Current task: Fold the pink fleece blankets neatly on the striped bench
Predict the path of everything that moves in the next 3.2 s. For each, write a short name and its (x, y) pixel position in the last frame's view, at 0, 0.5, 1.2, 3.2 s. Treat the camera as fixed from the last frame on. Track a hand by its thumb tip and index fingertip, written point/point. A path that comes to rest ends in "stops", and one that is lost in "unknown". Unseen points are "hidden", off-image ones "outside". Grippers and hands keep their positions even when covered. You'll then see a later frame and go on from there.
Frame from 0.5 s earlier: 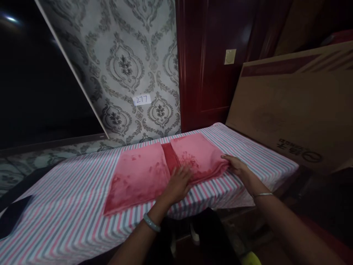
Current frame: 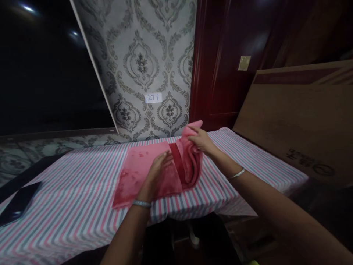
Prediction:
pink fleece blanket: (163, 168) (153, 170) (152, 171) (173, 159)
left hand: (166, 152)/(170, 151) (136, 162)/(139, 160) (129, 165)/(128, 158) (144, 169)/(141, 165)
right hand: (188, 138)/(185, 127) (151, 173)/(146, 168) (174, 166)/(174, 162) (196, 140)/(198, 135)

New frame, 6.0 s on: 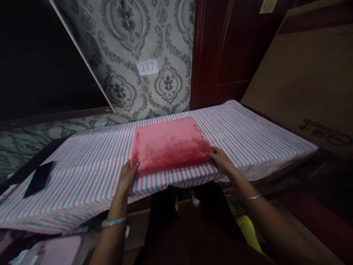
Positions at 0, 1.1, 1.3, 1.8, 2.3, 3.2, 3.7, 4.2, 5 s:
left hand: (139, 159)/(137, 156) (155, 145)/(151, 137) (158, 136)/(155, 132) (186, 120)/(185, 117) (185, 122)/(186, 114) (183, 124)/(188, 122) stops
right hand: (205, 150)/(208, 150) (179, 140)/(182, 129) (179, 139)/(182, 129) (180, 139)/(182, 130) (197, 124)/(193, 121) (193, 123)/(190, 121) (190, 125)/(189, 123) stops

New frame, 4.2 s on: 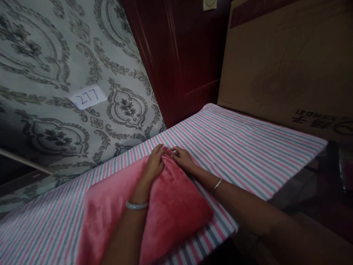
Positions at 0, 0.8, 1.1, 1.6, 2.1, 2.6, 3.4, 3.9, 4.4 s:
left hand: (161, 160)/(169, 151) (160, 160)/(168, 152) (160, 161)/(168, 154) (161, 160)/(168, 154) (160, 159)/(167, 153) (160, 160)/(167, 153) (161, 160)/(169, 151) (171, 156)/(170, 147) (172, 156)/(170, 147)
right hand: (170, 155)/(169, 152) (169, 153)/(169, 152) (167, 153)/(165, 154) (167, 154)/(163, 153) (164, 154)/(159, 149) (163, 155)/(160, 153) (165, 157)/(164, 154) (174, 148)/(170, 146) (177, 148)/(173, 146)

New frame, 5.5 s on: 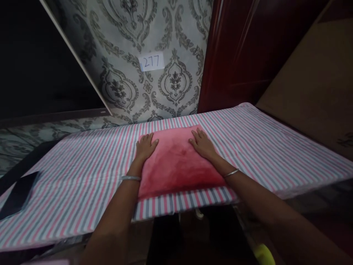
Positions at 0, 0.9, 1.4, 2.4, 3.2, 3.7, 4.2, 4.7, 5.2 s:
left hand: (156, 140)/(152, 133) (155, 169)/(152, 156) (154, 167)/(153, 155) (134, 190)/(148, 173) (179, 180)/(173, 162) (177, 181)/(173, 164) (188, 204)/(192, 187) stops
right hand: (189, 139)/(192, 131) (192, 164)/(190, 152) (194, 164)/(191, 152) (224, 174)/(205, 162) (185, 176)/(181, 160) (185, 177)/(181, 161) (176, 171)/(168, 160) (164, 147)/(163, 138) (165, 146)/(164, 137)

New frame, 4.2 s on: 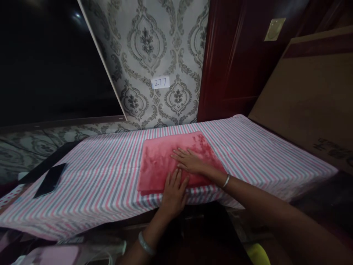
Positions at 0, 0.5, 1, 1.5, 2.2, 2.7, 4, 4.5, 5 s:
left hand: (186, 191)/(189, 176) (187, 193)/(188, 178) (187, 192)/(189, 177) (177, 195)/(174, 178) (174, 194)/(174, 179) (166, 192)/(167, 178) (157, 188)/(157, 175) (162, 181)/(164, 167) (203, 153)/(206, 144)
right hand: (177, 165)/(170, 157) (168, 147)/(167, 141) (168, 146)/(168, 140) (158, 167)/(152, 159) (152, 151)/(151, 144) (149, 155)/(146, 147) (147, 154)/(145, 144) (194, 172)/(191, 158) (193, 172)/(190, 159)

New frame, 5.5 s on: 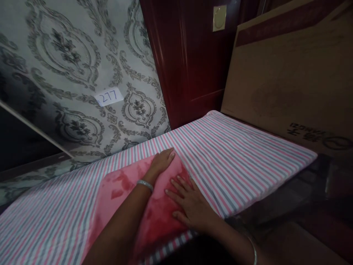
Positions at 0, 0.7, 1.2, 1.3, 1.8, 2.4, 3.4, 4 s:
left hand: (175, 153)/(174, 149) (171, 176)/(177, 166) (159, 173)/(160, 161) (157, 169)/(159, 158) (156, 168)/(157, 158) (144, 200)/(149, 183) (130, 192)/(131, 178) (129, 223)/(130, 202)
right hand: (172, 216)/(165, 192) (163, 215)/(158, 202) (157, 228)/(146, 211) (157, 227)/(146, 211) (158, 225)/(147, 209) (132, 244)/(122, 231) (137, 239)/(125, 228) (144, 227)/(137, 214)

